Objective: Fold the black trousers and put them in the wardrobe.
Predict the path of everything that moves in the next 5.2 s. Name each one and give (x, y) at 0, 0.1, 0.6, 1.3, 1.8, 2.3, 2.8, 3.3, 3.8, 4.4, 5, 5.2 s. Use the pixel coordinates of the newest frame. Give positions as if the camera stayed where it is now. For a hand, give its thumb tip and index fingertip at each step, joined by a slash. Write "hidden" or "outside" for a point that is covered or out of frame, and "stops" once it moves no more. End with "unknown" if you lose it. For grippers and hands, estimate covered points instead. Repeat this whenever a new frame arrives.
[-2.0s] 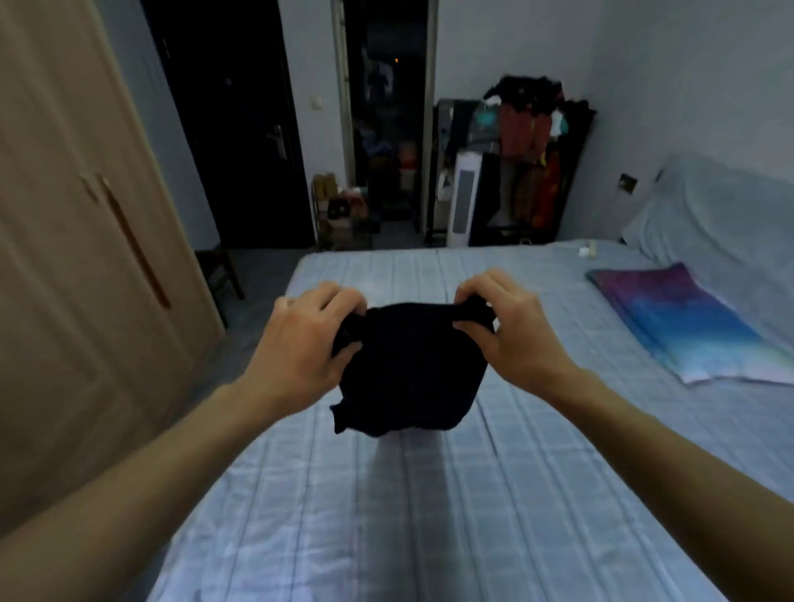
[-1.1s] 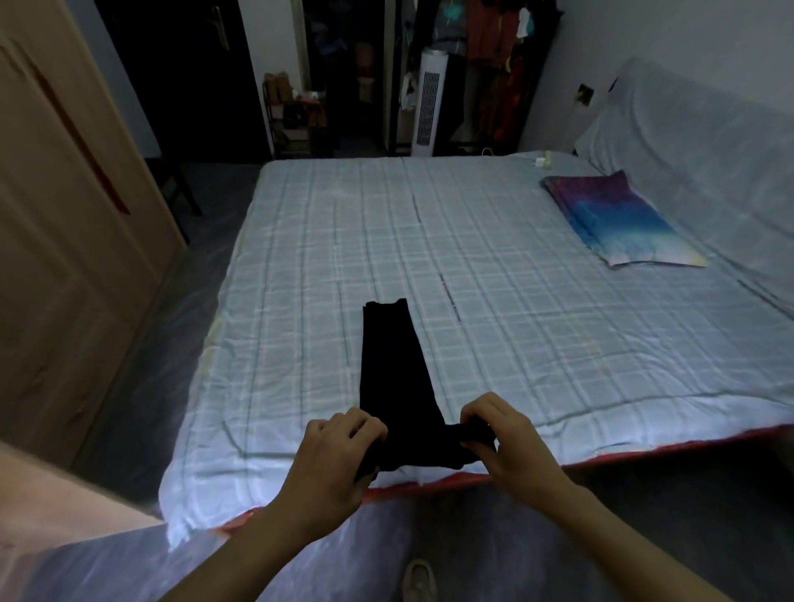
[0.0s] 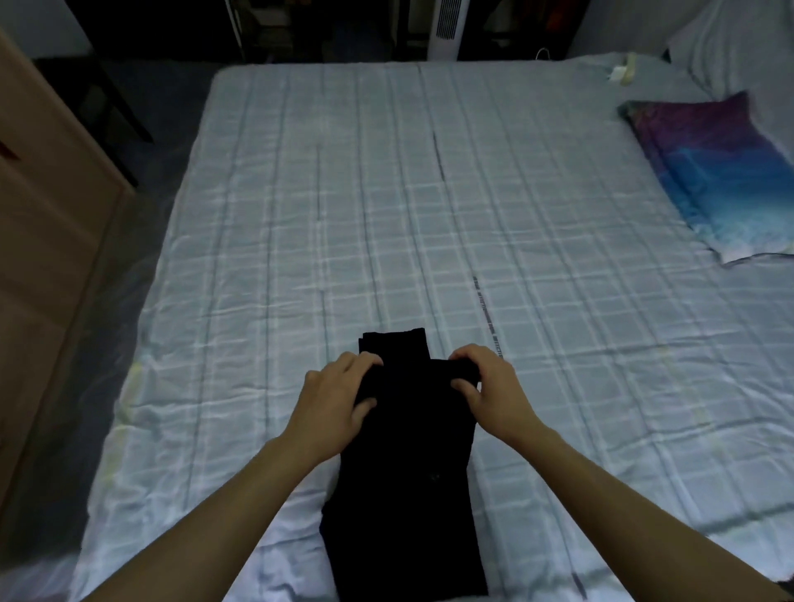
black trousers: (407, 472) (403, 440) (398, 407) (395, 417) (403, 459) (403, 467) (406, 446) (400, 396) (394, 376) stops
left hand: (371, 400)/(382, 367) (372, 376)/(381, 348) (384, 360)/(381, 330) (389, 375)/(386, 343) (396, 516)/(389, 477) (395, 599)/(388, 529) (366, 532)/(376, 518) (354, 392)/(363, 383) (374, 343)/(382, 332) (390, 354)/(387, 328) (392, 444)/(393, 389) (365, 439)/(381, 396)
right hand: (459, 381)/(451, 367) (448, 361)/(441, 347) (404, 357)/(410, 328) (395, 371)/(397, 340) (416, 506)/(412, 467) (424, 589)/(428, 523) (467, 528)/(451, 506) (448, 390)/(437, 379) (419, 348)/(417, 326) (399, 352)/(403, 325) (407, 429)/(405, 379) (426, 432)/(407, 384)

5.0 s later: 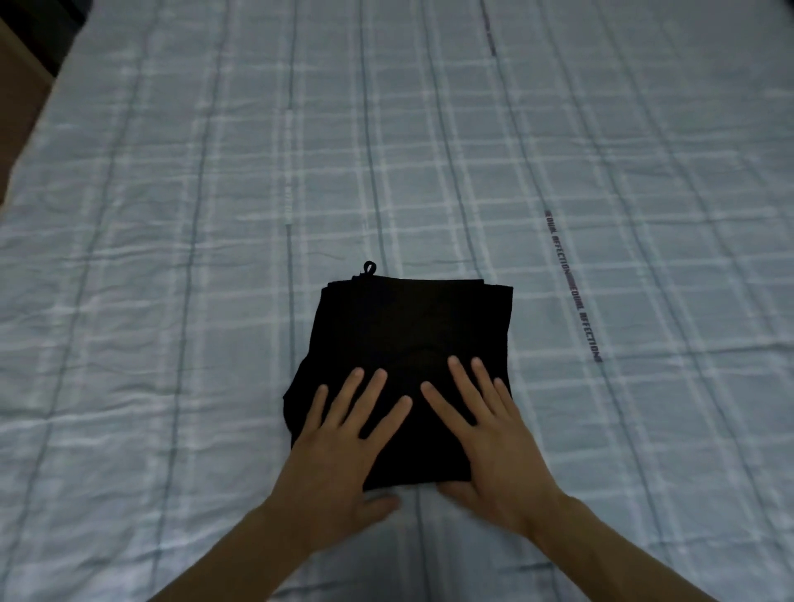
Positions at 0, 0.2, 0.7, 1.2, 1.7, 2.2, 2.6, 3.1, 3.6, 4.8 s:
black trousers: (407, 379) (408, 373) (402, 423) hidden hidden hidden hidden hidden hidden outside
left hand: (400, 505)/(405, 402) (353, 482)/(382, 409) (314, 481)/(340, 437) unknown
right hand: (428, 478)/(428, 384) (459, 474)/(431, 393) (502, 467)/(463, 403) unknown

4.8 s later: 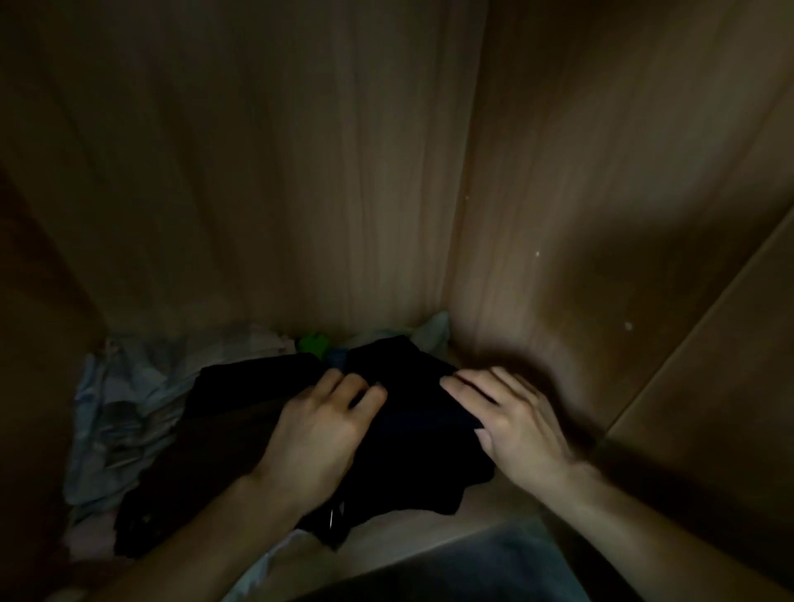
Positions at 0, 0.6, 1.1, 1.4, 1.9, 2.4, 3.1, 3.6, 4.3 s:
black trousers: (407, 453) (403, 314) (415, 424) (412, 424) (416, 428) (414, 431) (426, 453) stops
folded brown garment: (205, 465) (205, 465) (205, 465) (205, 465) (205, 465) (205, 465) (278, 460) (273, 453) (415, 401)
left hand: (339, 449)/(372, 402) (366, 353)/(381, 321) (407, 483)/(397, 449) (417, 417)/(400, 385) (411, 391)/(400, 362) (414, 395)/(401, 366) (301, 449)/(276, 399) (266, 463)/(244, 425) (403, 395)/(398, 355)
right hand: (479, 427)/(449, 377) (458, 348)/(440, 314) (448, 444)/(431, 420) (420, 410)/(417, 378) (414, 386)/(412, 362) (417, 394)/(415, 369) (286, 442)/(288, 393) (288, 444)/(280, 401) (447, 391)/(439, 350)

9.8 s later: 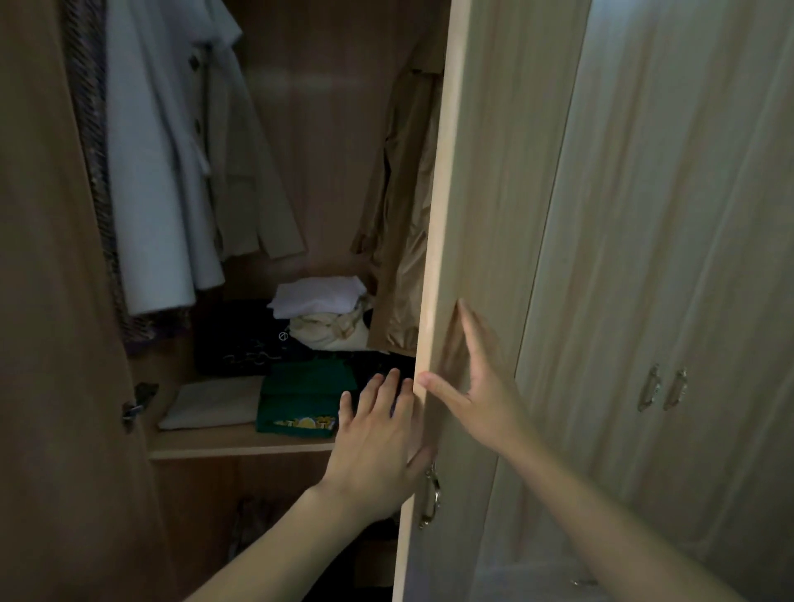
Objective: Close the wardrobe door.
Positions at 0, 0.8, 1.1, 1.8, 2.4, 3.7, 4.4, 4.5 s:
light wooden wardrobe door: (484, 285) (415, 236) (424, 227) (417, 241) (417, 257) stops
light wooden wardrobe door: (56, 360) (56, 360) (56, 360) (56, 360) (56, 360) (56, 360) outside outside
left hand: (436, 438)/(412, 370) (361, 355)/(343, 303) (355, 335)/(340, 294) (356, 320)/(342, 290) (316, 345)/(302, 300) outside outside outside
right hand: (417, 373)/(465, 294) (362, 317)/(379, 247) (356, 317)/(370, 248) (359, 308)/(367, 254) (365, 302)/(375, 258) outside outside outside

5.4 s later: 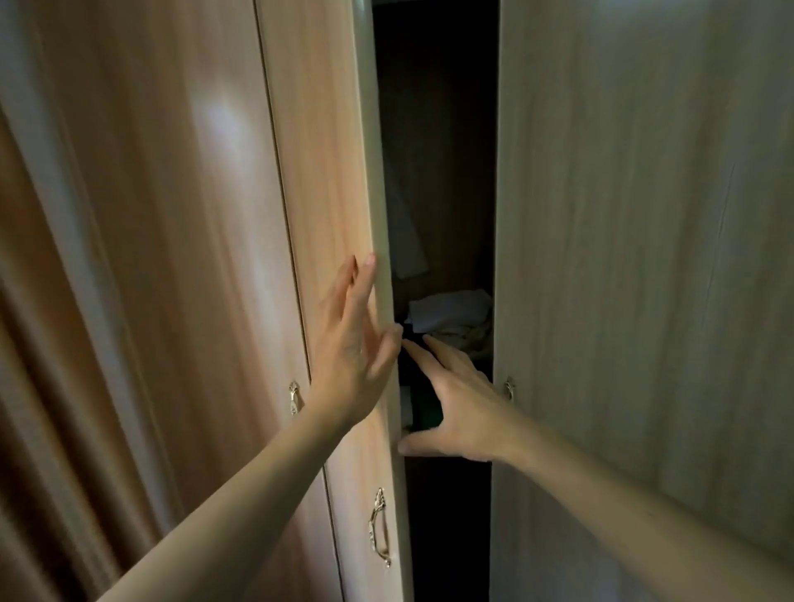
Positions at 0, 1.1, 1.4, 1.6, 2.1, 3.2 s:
light wooden wardrobe door: (341, 285) (378, 259) (380, 265) (382, 264) (375, 258) (367, 258)
left hand: (396, 320)/(369, 254) (489, 318)/(496, 261) (497, 320)/(494, 263) (491, 322)/(488, 262) (486, 317)/(485, 262) (464, 314)/(478, 263)
right hand: (392, 447)/(404, 333) (484, 327)/(500, 283) (489, 322)/(518, 271) (488, 320)/(530, 262) (486, 308)/(529, 246) (488, 315)/(519, 254)

